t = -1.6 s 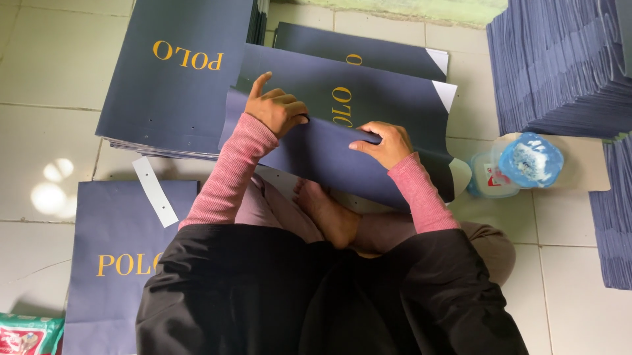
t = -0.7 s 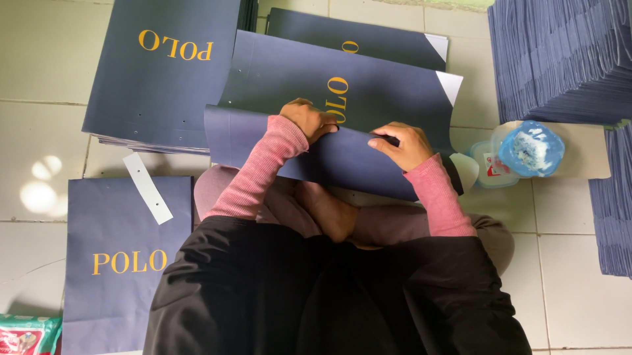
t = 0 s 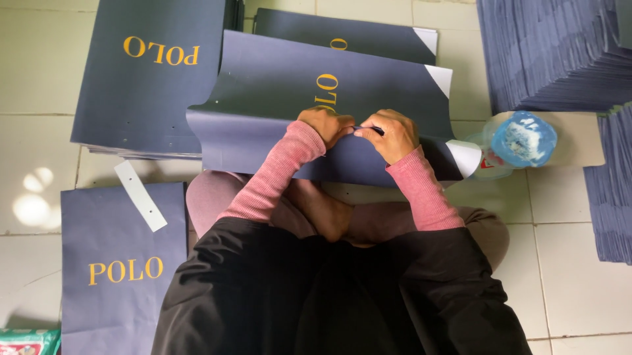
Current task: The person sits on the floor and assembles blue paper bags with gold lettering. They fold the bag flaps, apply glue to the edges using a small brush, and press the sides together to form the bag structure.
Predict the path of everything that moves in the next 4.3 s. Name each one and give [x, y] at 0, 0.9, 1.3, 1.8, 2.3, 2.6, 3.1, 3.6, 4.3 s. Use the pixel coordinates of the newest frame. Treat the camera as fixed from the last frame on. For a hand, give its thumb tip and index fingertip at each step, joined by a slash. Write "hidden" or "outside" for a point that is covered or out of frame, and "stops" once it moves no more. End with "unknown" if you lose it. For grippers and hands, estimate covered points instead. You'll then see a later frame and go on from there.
blue paper bag with gold POLO lettering: [331, 116] [332, 116] [332, 115] [332, 113] [330, 113] [333, 112] [348, 90] [422, 71] [351, 127]
left hand: [351, 130]/[347, 129] [350, 120]/[343, 123] [364, 118]/[359, 121] [297, 93]/[300, 96] [279, 88]/[276, 96] [254, 75]/[249, 84] [120, 47]/[131, 32] [279, 100]/[256, 54] [359, 160]/[352, 137]
right hand: [358, 132]/[365, 129] [455, 136]/[458, 134] [427, 133]/[426, 130] [379, 115]/[376, 125] [374, 115]/[373, 125] [386, 115]/[384, 125] [437, 81]/[427, 81] [535, 57]/[535, 65] [337, 196]/[345, 198]

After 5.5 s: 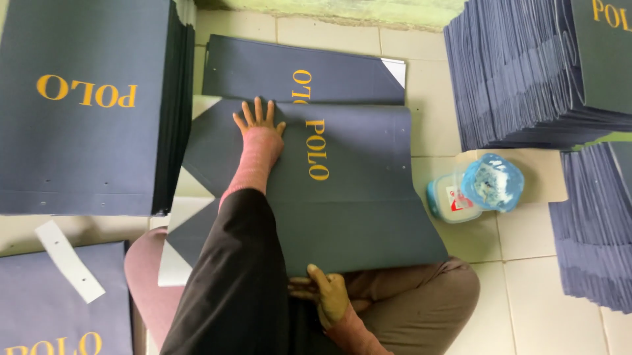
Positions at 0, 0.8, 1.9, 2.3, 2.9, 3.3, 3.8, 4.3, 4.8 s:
blue paper bag with gold POLO lettering: [306, 187] [312, 209] [324, 210] [320, 213] [336, 211] [339, 212] [331, 215] [331, 214] [327, 203]
left hand: [281, 123]/[269, 101] [281, 143]/[268, 124] [249, 142]/[239, 123] [246, 141]/[236, 122] [260, 138]/[248, 120] [262, 141]/[247, 122] [256, 141]/[238, 123] [258, 140]/[254, 123] [234, 191]/[220, 168]
right hand: [308, 264]/[291, 281] [316, 205]/[306, 193] [321, 137]/[337, 118] [260, 145]/[263, 122] [365, 132]/[389, 117] [269, 139]/[276, 115] [368, 140]/[373, 123] [330, 137]/[335, 117] [374, 189]/[377, 175]

